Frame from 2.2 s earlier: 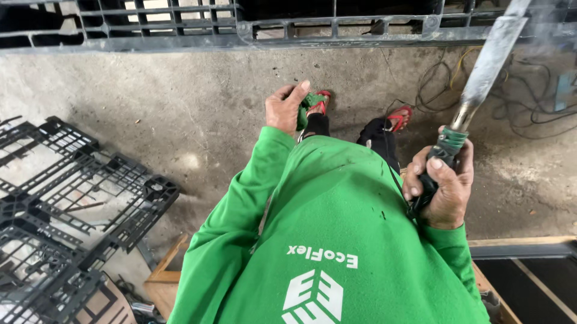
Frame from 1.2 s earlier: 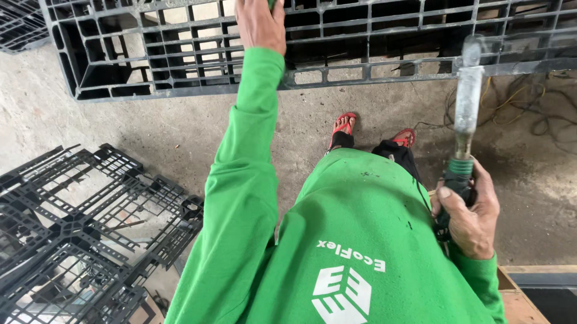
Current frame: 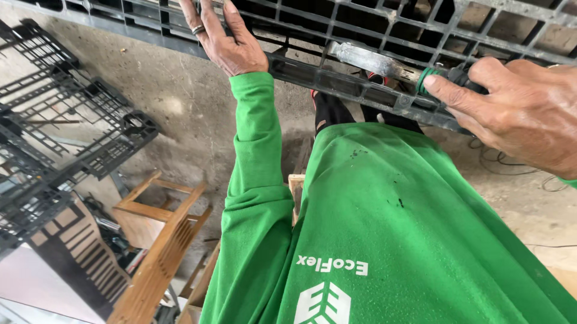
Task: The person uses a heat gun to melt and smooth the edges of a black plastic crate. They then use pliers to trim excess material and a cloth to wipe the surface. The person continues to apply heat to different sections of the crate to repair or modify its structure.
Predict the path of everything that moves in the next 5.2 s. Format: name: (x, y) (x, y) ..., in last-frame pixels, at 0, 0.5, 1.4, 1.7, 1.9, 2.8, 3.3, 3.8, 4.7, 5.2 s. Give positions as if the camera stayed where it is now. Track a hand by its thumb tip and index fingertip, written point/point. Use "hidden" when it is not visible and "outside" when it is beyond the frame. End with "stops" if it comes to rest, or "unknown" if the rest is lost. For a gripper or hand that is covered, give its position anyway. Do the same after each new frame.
soldering iron with green and black handle: (408, 76) (433, 72) (432, 84) (405, 86) (416, 87) (398, 79) (402, 49) (399, 43) (432, 76) (417, 61)
left hand: (227, 4)/outside (242, 14)/outside (283, 11)/outside (313, 16)/(310, 7) (339, 23)/(330, 16) (329, 21)/(328, 4) (304, 11)/outside outside outside (336, 11)/outside
right hand: (459, 115)/(431, 82) (498, 110)/(462, 85) (460, 137)/(464, 97) (417, 131)/(418, 94) (433, 129)/(416, 94) (406, 139)/(420, 88) (457, 105)/(426, 59) (491, 72)/(456, 51) (489, 124)/(450, 100) (429, 123)/(440, 126)

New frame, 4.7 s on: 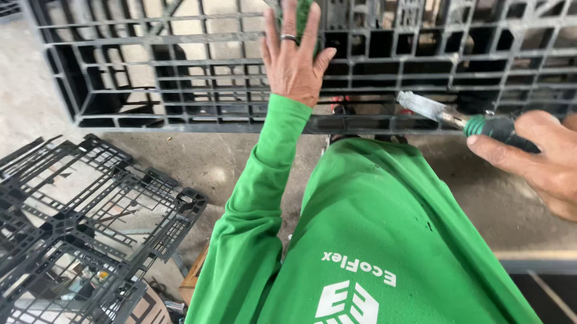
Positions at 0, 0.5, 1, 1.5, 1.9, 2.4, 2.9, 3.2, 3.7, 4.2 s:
soldering iron with green and black handle: (458, 121) (444, 116) (445, 118) (451, 138) (455, 126) (473, 122) (470, 132) outside outside outside
left hand: (332, 49)/(312, 9) (359, 88)/(360, 68) (347, 83)/(351, 66) (340, 80)/(346, 66) (338, 80)/(343, 66) (364, 132)/(368, 126) (340, 146)/(353, 136) (380, 149)/(390, 136) outside outside
right hand: (530, 156)/(483, 138) (472, 168)/(483, 168) (473, 162)/(485, 162) (510, 182)/(471, 155) (506, 172)/(478, 146) (489, 160)/(485, 144) (523, 198)/(511, 158) outside outside outside

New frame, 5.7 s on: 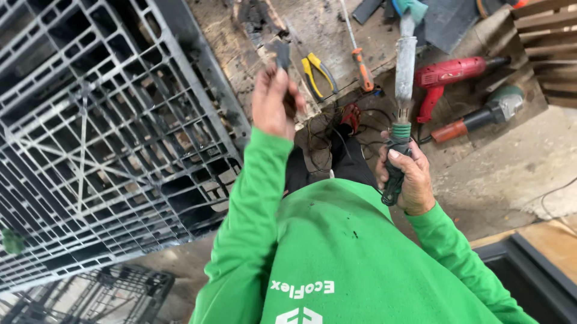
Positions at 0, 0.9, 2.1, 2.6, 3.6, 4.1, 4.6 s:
soldering iron with green and black handle: (402, 115) (248, 217) (197, 243) (263, 226) (346, 247) (363, 243) (343, 230)
wide black plastic piece: (282, 61) (183, 243) (107, 269) (209, 221) hidden hidden hidden
left hand: (280, 76)/(280, 71) (181, 247)/(175, 243) (105, 275)/(98, 269) (199, 232)/(197, 213) unknown
right hand: (391, 152)/(386, 132) (260, 254)/(263, 226) (205, 275)/(205, 246) (254, 269)/(264, 237) (320, 282)/(331, 254) (336, 276)/(347, 251) (320, 264)/(333, 236)

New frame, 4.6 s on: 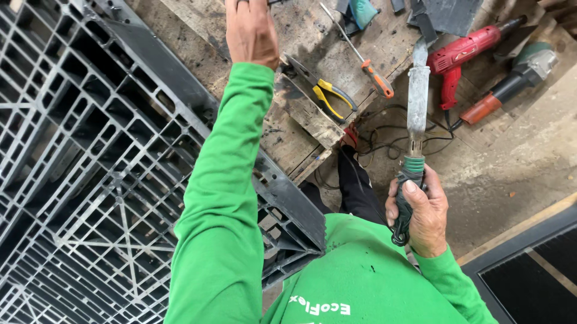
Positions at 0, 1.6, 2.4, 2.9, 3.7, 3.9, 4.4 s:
soldering iron with green and black handle: (416, 144) (416, 151) (233, 242) (222, 261) (226, 266) (214, 271) (206, 273)
narrow black plastic strip: hidden hidden (212, 271) (186, 313) (176, 263) (178, 263) (181, 263)
right hand: (408, 183)/(409, 160) (408, 196)/(409, 173) (251, 271)/(248, 240) (238, 275)/(232, 255) (241, 286)/(236, 263) (227, 290)/(222, 266) (218, 291)/(212, 266)

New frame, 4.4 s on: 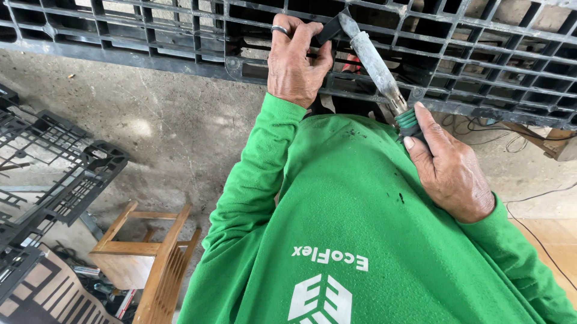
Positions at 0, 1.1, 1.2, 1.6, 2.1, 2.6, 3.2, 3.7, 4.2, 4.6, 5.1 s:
soldering iron with green and black handle: (395, 99) (399, 89) (399, 88) (399, 89) (395, 90) (398, 93) (396, 87) (368, 60) (400, 88) (390, 89) (392, 90)
narrow black plastic strip: (330, 29) (330, 30) (329, 32) (322, 41) (319, 42) (320, 43) (321, 42) (322, 48) (322, 48) (322, 48) (318, 40)
left hand: (327, 43)/(319, 27) (327, 46)/(318, 33) (327, 46)/(317, 32) (319, 55)/(307, 36) (319, 55)/(309, 44) (320, 56)/(310, 46) (322, 60)/(313, 50) (373, 208)/(364, 146) outside/(470, 279) (446, 263)/(449, 216) (327, 54)/(311, 31)
right hand: (408, 140)/(419, 103) (413, 133)/(424, 94) (415, 132)/(426, 93) (417, 130)/(426, 89) (417, 133)/(424, 91) (418, 131)/(423, 90) (416, 131)/(423, 90) (416, 137)/(423, 95) (416, 128)/(422, 88) (411, 131)/(417, 91) (412, 134)/(419, 92)

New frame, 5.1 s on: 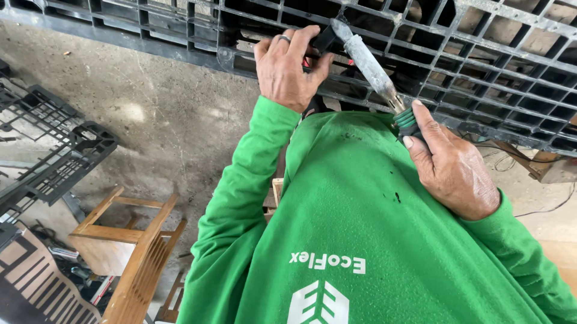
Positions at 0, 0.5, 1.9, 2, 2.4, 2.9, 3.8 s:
left hand: (330, 54)/(316, 29) (326, 52)/(316, 39) stops

